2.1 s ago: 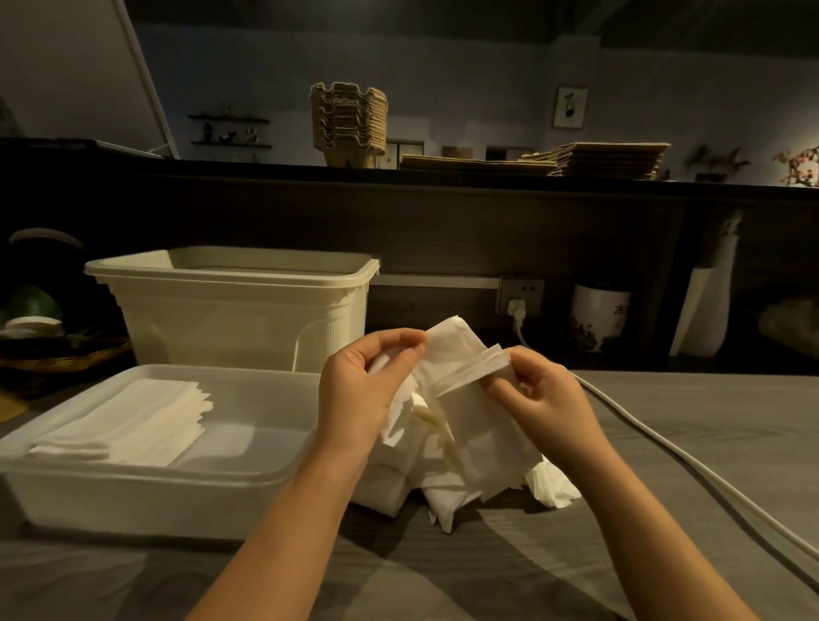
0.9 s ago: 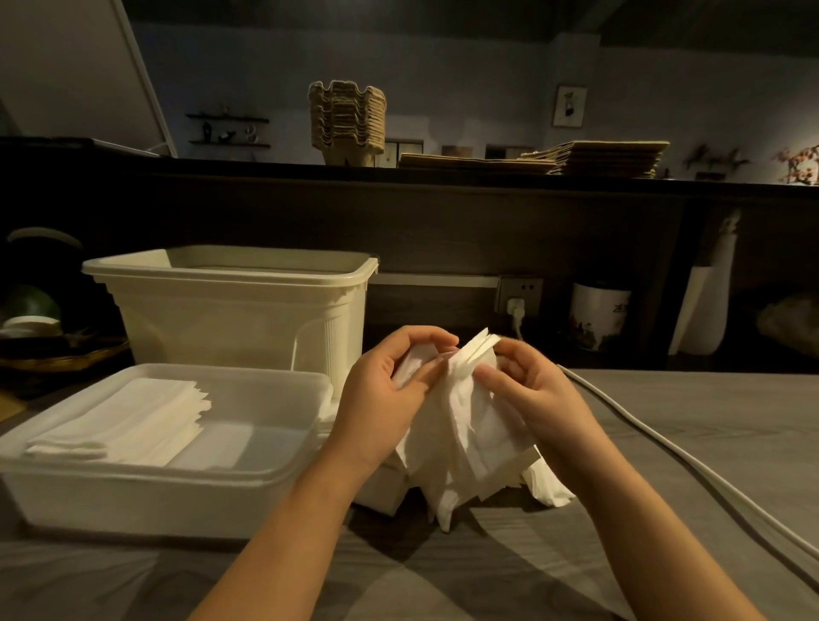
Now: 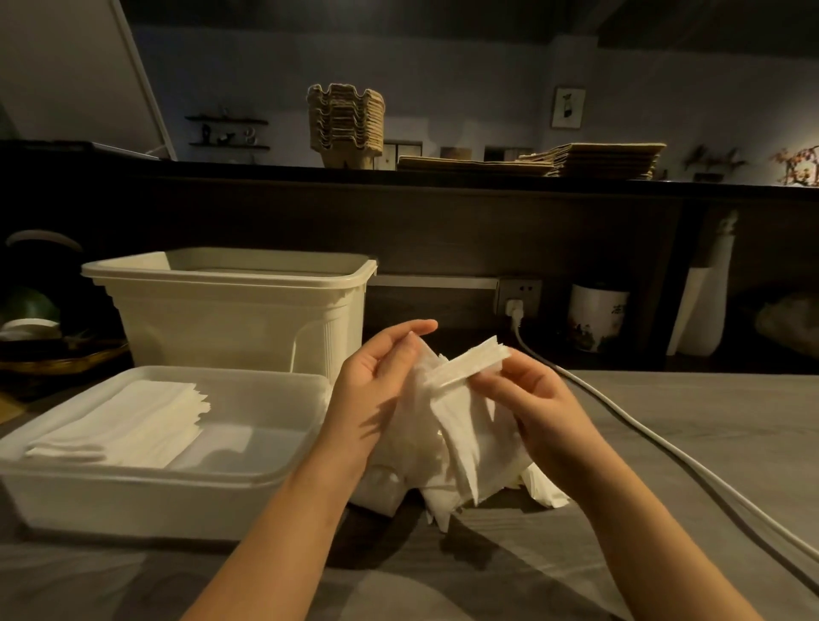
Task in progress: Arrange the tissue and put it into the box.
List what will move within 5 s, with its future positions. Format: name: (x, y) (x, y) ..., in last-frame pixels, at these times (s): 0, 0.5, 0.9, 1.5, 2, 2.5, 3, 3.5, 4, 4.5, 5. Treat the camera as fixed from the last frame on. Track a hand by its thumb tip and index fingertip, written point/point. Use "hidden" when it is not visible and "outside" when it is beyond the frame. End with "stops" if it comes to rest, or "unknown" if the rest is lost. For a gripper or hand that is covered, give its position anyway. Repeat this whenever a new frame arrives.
stack of white folded tissues: (454, 403) (471, 392) (467, 389) (432, 384) (423, 396) (377, 370) (404, 390) (402, 392) (401, 394) (433, 404) (440, 411)
few loose white tissues: hidden hidden hidden hidden hidden (471, 420) (471, 420) (484, 375) (511, 351) (454, 395) hidden
left hand: (419, 332)/(439, 320) (439, 358)/(441, 320) (432, 339)/(457, 333) (416, 337)/(393, 294) (414, 341)/(461, 334) (364, 331)/(384, 313) (400, 354)/(426, 337) (404, 355)/(426, 343) (404, 359)/(429, 347) (421, 344)/(459, 364) (392, 334)/(440, 328)
right hand: (473, 378)/(460, 373) (486, 364)/(470, 348) (472, 356)/(465, 343) (431, 393)/(432, 363) (429, 398)/(413, 385) (464, 391)/(473, 370) (459, 399)/(462, 357) (488, 352)/(489, 343) (527, 335)/(521, 329) (452, 372)/(448, 338) (443, 378)/(456, 357)

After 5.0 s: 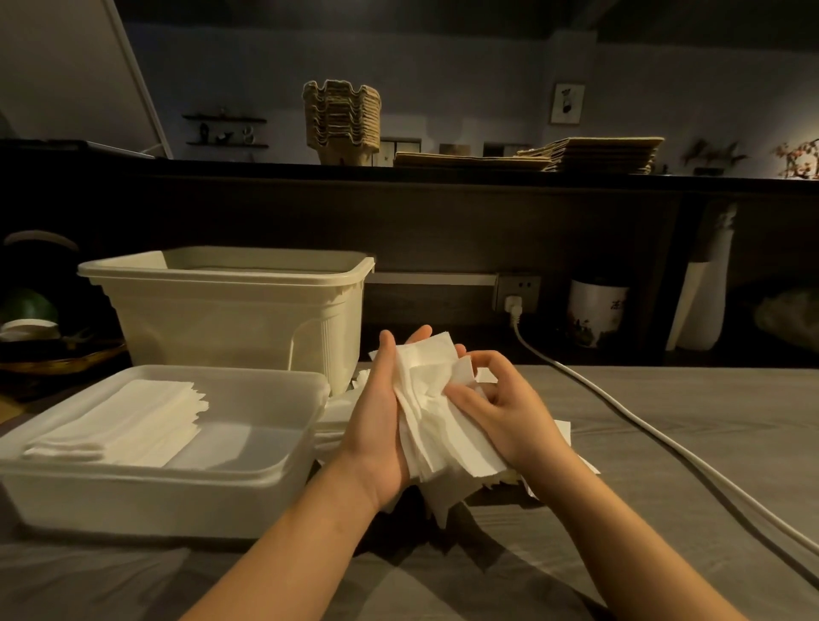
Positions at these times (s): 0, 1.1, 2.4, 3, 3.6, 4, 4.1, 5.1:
stack of white folded tissues: (438, 407) (452, 415) (439, 437) (433, 461) (434, 462) (433, 462) (429, 457) (477, 389)
left hand: (389, 331)/(437, 324) (419, 340)/(454, 323) (472, 428)/(467, 401) (463, 438)/(495, 425) (466, 442)/(496, 441) (472, 444)/(502, 438) (466, 435)/(501, 428) (497, 436)/(481, 394)
right hand: (440, 374)/(453, 353) (455, 365)/(461, 361) (470, 364)/(451, 367) (455, 396)/(435, 373) (453, 389)/(435, 402) (447, 365)/(435, 392) (451, 408)/(427, 384) (507, 328)/(500, 337)

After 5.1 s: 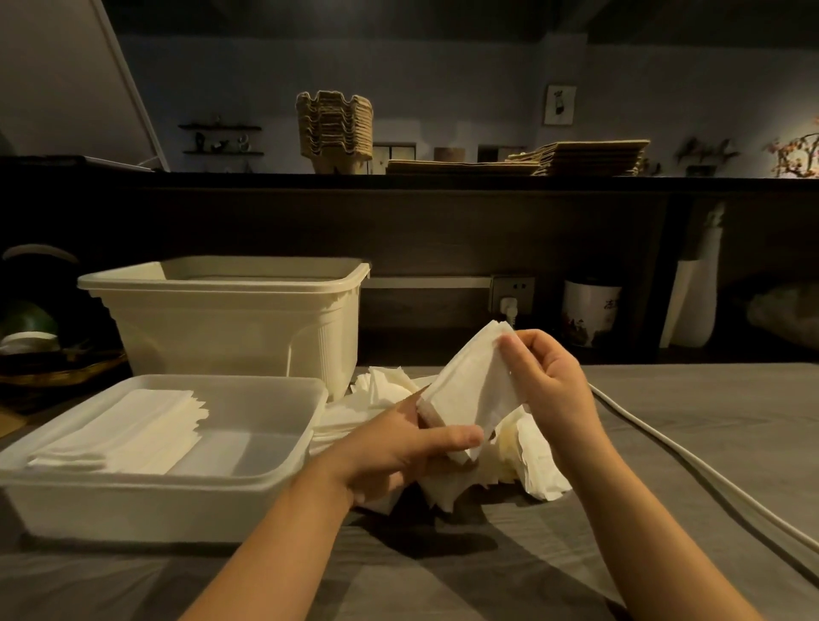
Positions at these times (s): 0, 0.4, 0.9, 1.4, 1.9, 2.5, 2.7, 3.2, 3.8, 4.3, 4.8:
stack of white folded tissues: (471, 391) (457, 370) (465, 368) (465, 348) (419, 376) (419, 378) (426, 378) (461, 400) (493, 381) (311, 353) (202, 443)
left hand: (490, 436)/(475, 395) (435, 361)/(446, 358) (430, 362)/(439, 365) (423, 346)/(432, 357) (393, 347)/(427, 361) (432, 354)/(425, 348) (437, 349)/(415, 338) (462, 368)/(447, 345) (508, 421)/(512, 381) (306, 395)/(319, 353) (177, 433)/(198, 413)
right hand: (499, 331)/(492, 340) (485, 347)/(464, 345) (478, 352)/(478, 334) (487, 344)/(484, 331) (424, 390)/(441, 357) (437, 375)/(446, 314) (452, 358)/(452, 309) (454, 358)/(446, 354) (498, 347)/(484, 345) (336, 323)/(334, 331) (252, 428)/(256, 427)

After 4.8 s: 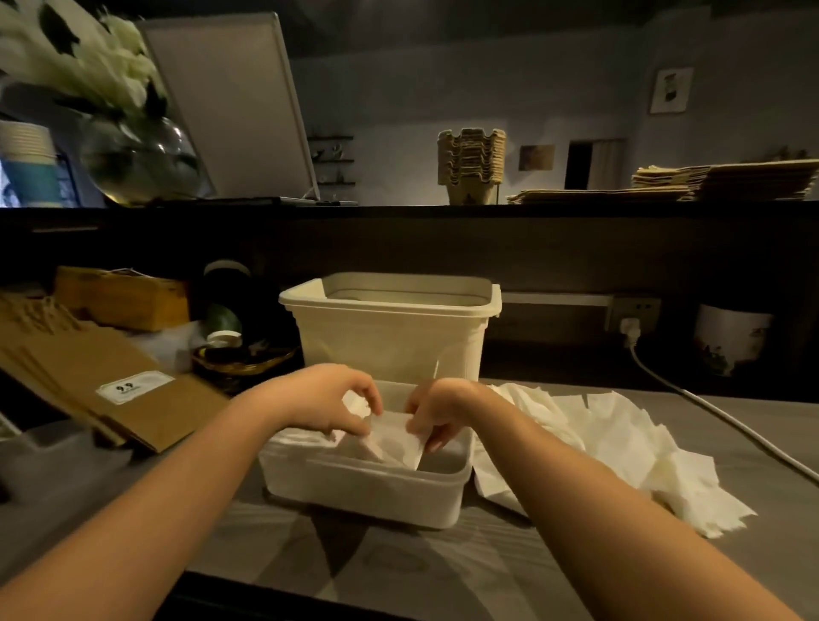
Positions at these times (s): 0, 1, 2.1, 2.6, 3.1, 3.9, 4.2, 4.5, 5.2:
stack of white folded tissues: hidden hidden (522, 414) (580, 387) (601, 398) (565, 405) (563, 405) stops
left hand: (373, 430)/(386, 415) (459, 410)/(455, 406) (507, 393)/(505, 405) (588, 343)/(605, 319) (614, 367)/(558, 320) (561, 364)/(600, 372) (547, 359)/(600, 371) (565, 373)/(598, 371) (535, 349)/(582, 361)
right hand: (411, 429)/(408, 428) (442, 358)/(440, 353) (560, 426)/(547, 420) (655, 372)/(614, 348) (602, 382)/(593, 374) (567, 424)/(550, 430) (578, 406)/(550, 427) (572, 413)/(550, 428) (571, 414)/(552, 429)

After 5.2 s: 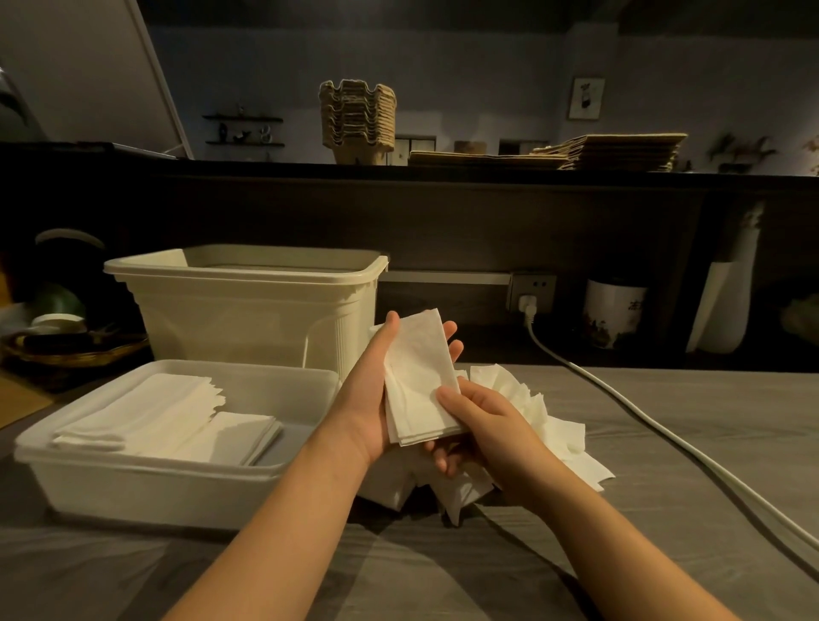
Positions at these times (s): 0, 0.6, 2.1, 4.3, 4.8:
stack of white folded tissues: (420, 378) (416, 369) (366, 360) hidden (401, 368)
few loose white tissues: hidden hidden (438, 412) (434, 412) (423, 398)
left hand: (399, 316)/(448, 327) (407, 312)/(432, 295) (337, 305)/(362, 299) unknown
right hand: (431, 386)/(413, 404) (413, 410)/(407, 405) (428, 399)/(430, 383) (454, 366)/(459, 363) (423, 391)/(446, 352)

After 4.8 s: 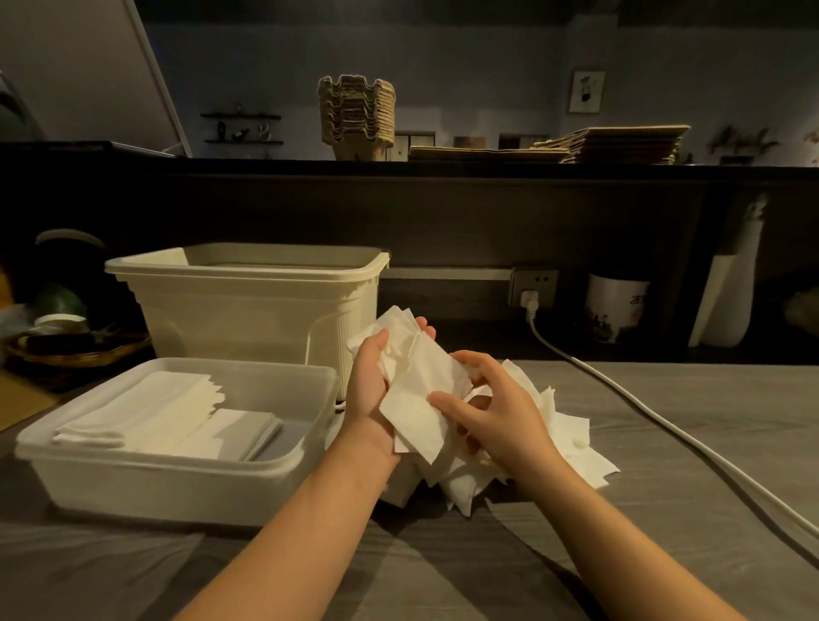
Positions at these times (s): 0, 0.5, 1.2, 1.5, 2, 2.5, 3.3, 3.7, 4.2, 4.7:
stack of white folded tissues: (403, 365) (418, 380) (420, 381) (412, 380) (419, 382) (430, 384) (450, 390) (437, 385) (455, 400) (464, 401)
few loose white tissues: (426, 394) (460, 380) (535, 355) (464, 385) (463, 395) (462, 405) (485, 390) (537, 350) hidden hidden
left hand: (389, 325)/(419, 322) (436, 338)/(452, 354) (423, 349)/(443, 332) (419, 342)/(430, 340) (415, 350)/(425, 348) (438, 350)/(450, 351) (456, 351)/(470, 335) (430, 343)/(470, 340) (436, 330)/(478, 327) (484, 377)/(483, 325)
right hand: (425, 387)/(449, 348) (464, 365)/(475, 365) (549, 355)/(496, 324) (466, 350)/(467, 343) (454, 365)/(477, 333) (454, 364)/(469, 347) (477, 352)/(482, 346) (540, 327)/(538, 315) (459, 360)/(465, 346) (467, 358)/(486, 343)

